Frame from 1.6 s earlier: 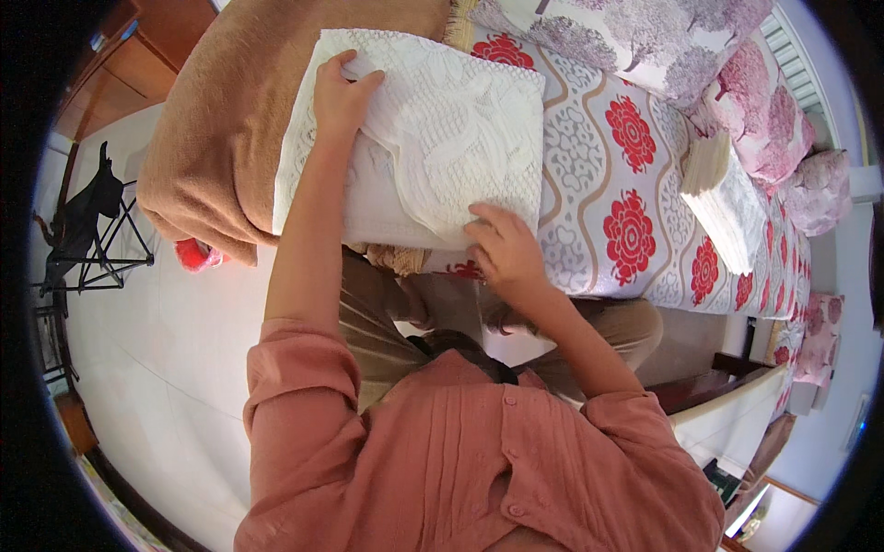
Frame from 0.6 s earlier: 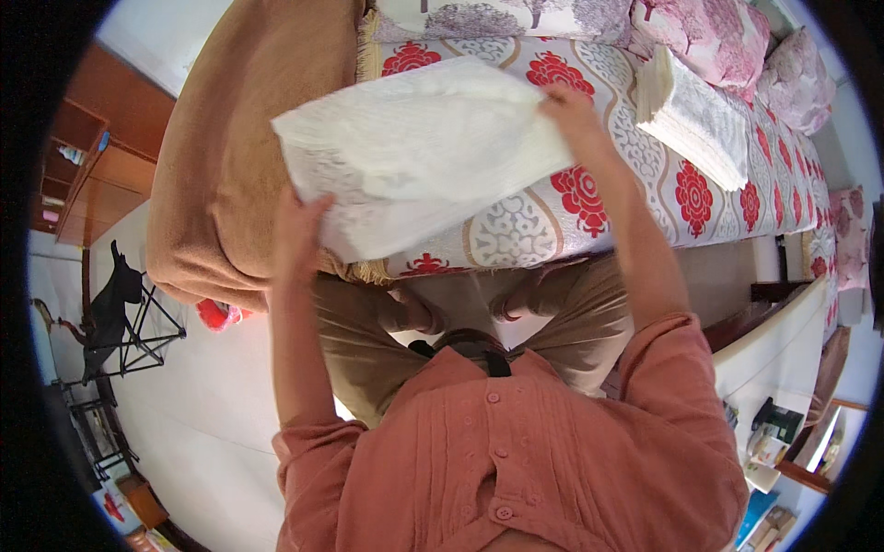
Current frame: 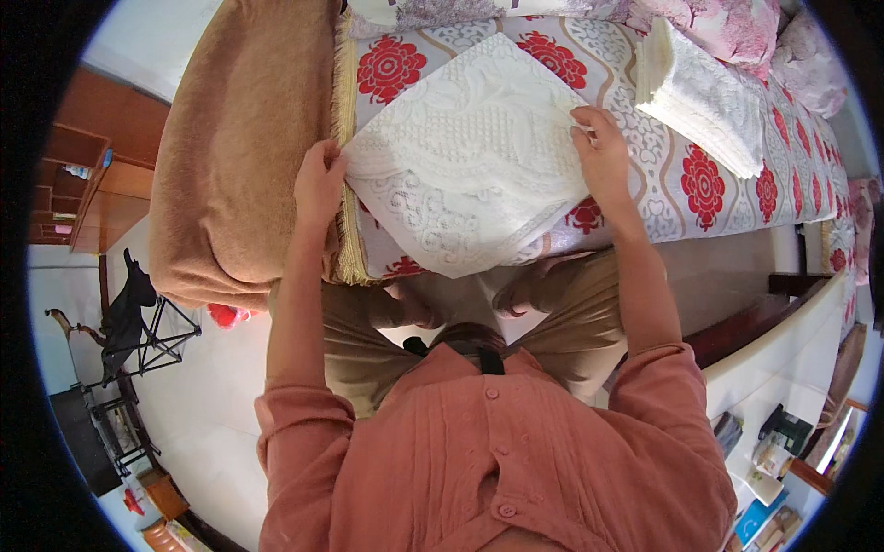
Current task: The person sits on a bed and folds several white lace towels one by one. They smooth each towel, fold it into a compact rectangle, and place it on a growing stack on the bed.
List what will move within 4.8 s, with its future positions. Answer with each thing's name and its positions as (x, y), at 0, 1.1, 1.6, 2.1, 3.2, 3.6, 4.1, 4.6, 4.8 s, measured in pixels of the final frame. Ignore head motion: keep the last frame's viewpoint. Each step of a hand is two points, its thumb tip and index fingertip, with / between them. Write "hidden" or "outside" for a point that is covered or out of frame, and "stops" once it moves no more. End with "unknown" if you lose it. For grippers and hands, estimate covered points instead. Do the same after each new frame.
white lace towel: (467, 152) (475, 153) (475, 154) (477, 152) (485, 160) (492, 150) (496, 152) (492, 157) (484, 153)
left hand: (347, 160)/(339, 151) (354, 175)/(345, 143) (349, 170)/(345, 149) (348, 129)/(347, 126) (432, 142)/(424, 110) (435, 145)/(425, 112) (481, 123)/(466, 94) (510, 84)/(500, 53) (427, 114)/(415, 82)
right hand: (578, 130)/(579, 114) (478, 182)/(479, 175) (491, 187)/(494, 186) (493, 187)/(498, 179) (569, 194)/(564, 179) (552, 157)/(574, 125) (544, 130)/(562, 101) (536, 134)/(556, 101) (537, 133)/(557, 100)

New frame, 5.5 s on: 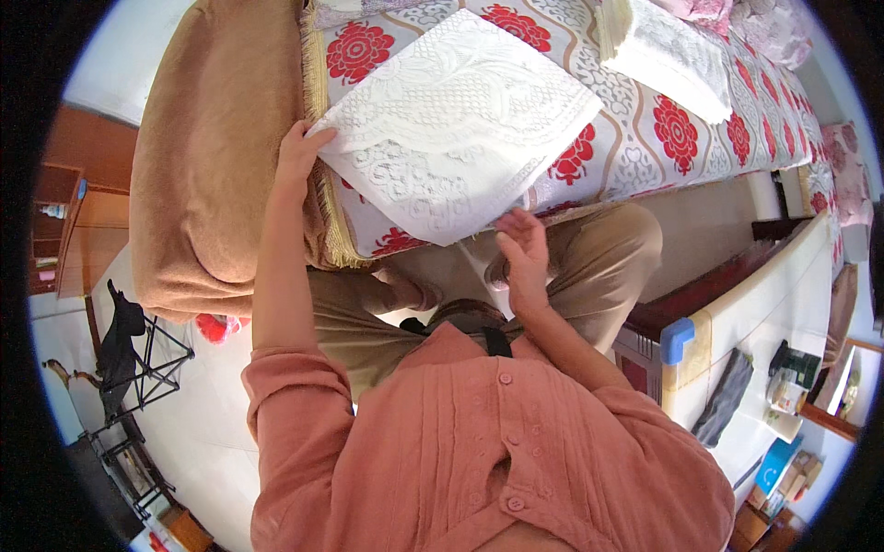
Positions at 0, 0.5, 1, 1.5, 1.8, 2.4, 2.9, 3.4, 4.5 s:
white lace towel: (453, 124) (453, 142) (448, 139) (455, 137) (479, 92) (475, 106) stops
left hand: (332, 130)/(325, 124) (310, 137)/(313, 127) (310, 167)/(321, 142) (293, 161)/(301, 142) (364, 25)/(369, 20) (405, 43)/(396, 43) (453, 53)/(444, 30) (440, 57)/(430, 31) (375, 58)/(378, 44)
right hand: (500, 232)/(515, 207) (479, 244)/(473, 228) (515, 242)/(509, 208) (549, 235)/(550, 216) (588, 107)/(591, 96) (569, 93)/(573, 88) (578, 91)/(587, 81) (542, 94)/(552, 72) (557, 93)/(557, 73)

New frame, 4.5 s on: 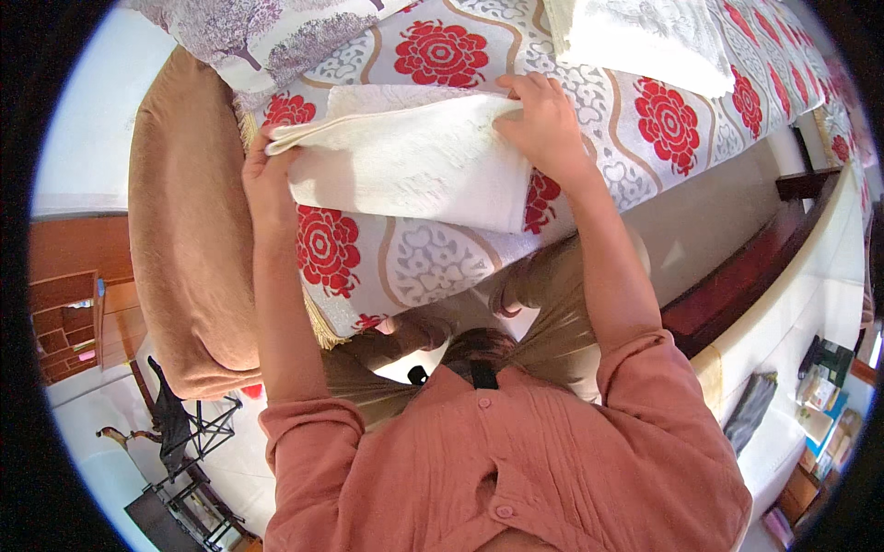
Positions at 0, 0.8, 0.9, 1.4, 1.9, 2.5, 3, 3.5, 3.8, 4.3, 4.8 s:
white lace towel: (412, 159) (407, 215) (406, 223) (402, 230) (401, 221) (400, 237) (400, 252) (398, 254) (401, 255) (405, 240) (379, 264)
left hand: (292, 147)/(291, 131) (325, 298)/(324, 281) (371, 305)/(372, 290) (454, 336)/(448, 313) (437, 331)/(448, 317) (427, 351)/(439, 336) (440, 362)/(448, 353) (448, 364)/(451, 350) (458, 376)/(461, 368) (369, 280)/(365, 252) (90, 206)/(93, 190)
right hand: (506, 117)/(501, 91) (485, 315)/(486, 305) (486, 298)/(491, 284) (477, 304)/(477, 303) (478, 290)/(480, 274) (465, 316)/(465, 307) (470, 321)/(468, 308) (471, 324)/(465, 310) (462, 345)/(452, 336) (466, 347)/(456, 335) (583, 289)/(580, 263)

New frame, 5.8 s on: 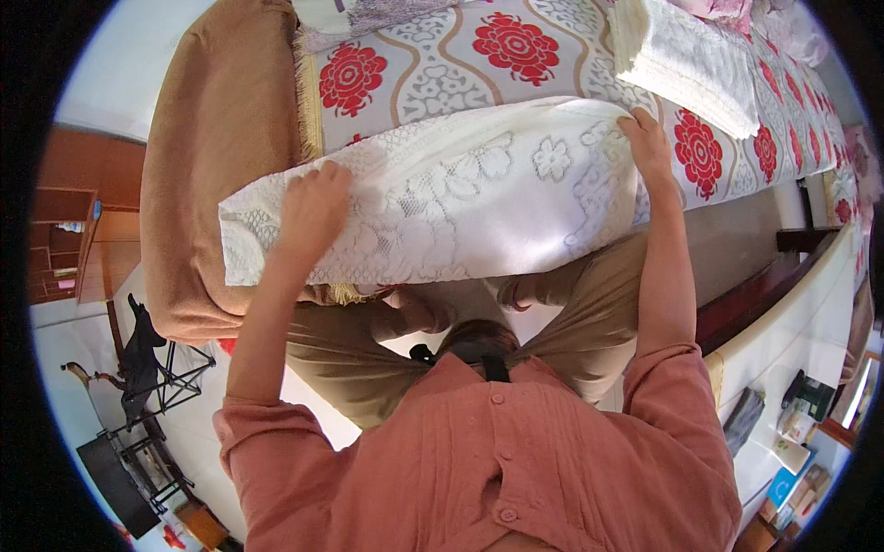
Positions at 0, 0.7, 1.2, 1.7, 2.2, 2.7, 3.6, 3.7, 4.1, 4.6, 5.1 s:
white lace towel: (442, 200) (450, 187) (450, 185) (449, 184) (443, 184) (444, 183) (378, 85) (375, 101) (348, 11) (423, 162) (431, 163)
left hand: (336, 189)/(339, 171) (361, 105)/(362, 91) (352, 113)/(346, 108) (346, 111)/(343, 103) (332, 120)/(330, 107) (327, 112)/(323, 103) (139, 143)/(138, 138) (143, 114)/(143, 110) (136, 176)/(136, 168) (302, 290)/(304, 282) (410, 131)/(394, 99)
right hand: (624, 119)/(628, 118) (622, 121)/(624, 121) (620, 122)/(622, 119) (621, 124)/(625, 122) (621, 122)/(626, 121) (628, 124)/(631, 122) outside outside (708, 34)/(696, 23) (643, 184)/(634, 177) (435, 107)/(442, 72)

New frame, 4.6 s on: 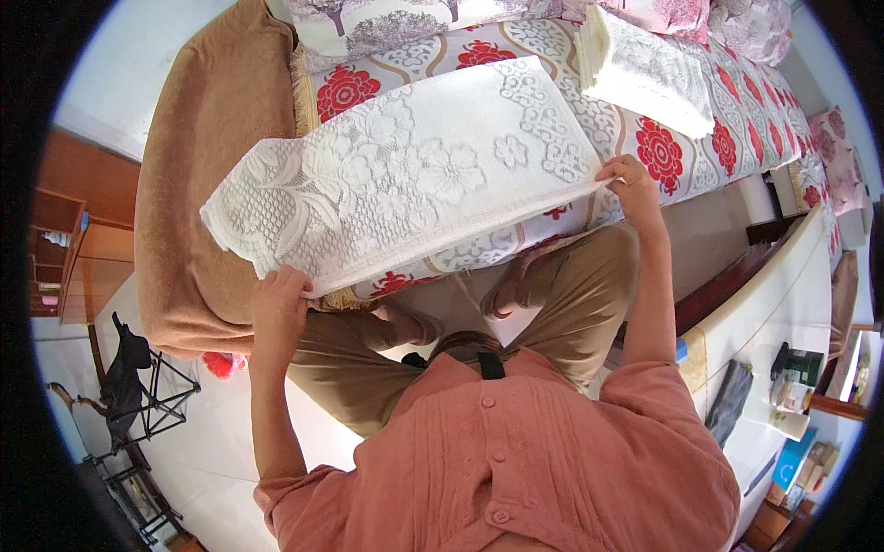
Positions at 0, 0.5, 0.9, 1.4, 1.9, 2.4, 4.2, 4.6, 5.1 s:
white lace towel: (414, 172) (420, 175) (409, 189) (394, 188) (400, 180) (478, 161) (486, 158) stops
left hand: (301, 295)/(303, 286) (400, 147)/(386, 118) unknown
right hand: (610, 185)/(601, 179) (423, 125)/(428, 94) (494, 90)/(511, 66) (503, 134)/(514, 105) (499, 133)/(511, 104) (537, 93)/(531, 89) (576, 64)/(565, 61) (550, 68)/(545, 66) (491, 113)/(484, 110)

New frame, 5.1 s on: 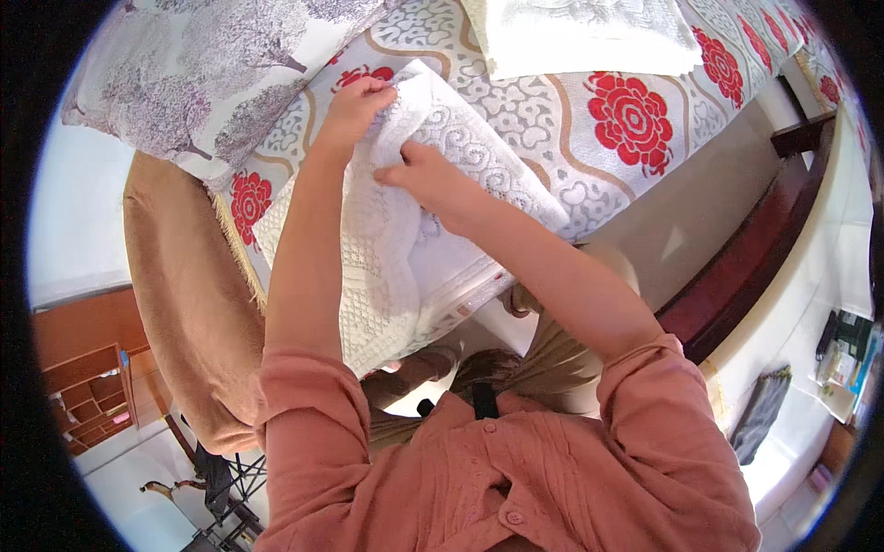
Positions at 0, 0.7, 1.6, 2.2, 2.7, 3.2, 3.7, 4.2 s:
white lace towel: (407, 221) (420, 211) (393, 221) (388, 225) (385, 225) (394, 226) (403, 229) (404, 221)
left hand: (396, 93)/(396, 91) (350, 118)/(347, 120) (280, 219)/(273, 214) (433, 302)/(415, 271) (411, 290)/(407, 272) (415, 290)/(408, 275) (429, 294)/(419, 266) (345, 188)/(333, 170)
right hand: (378, 174)/(378, 163) (416, 156)/(417, 146) (425, 68)/(422, 57) (440, 102)/(450, 74) (407, 122)/(417, 77) (436, 114)/(422, 98) (480, 108)/(473, 94) (467, 121)/(460, 120)

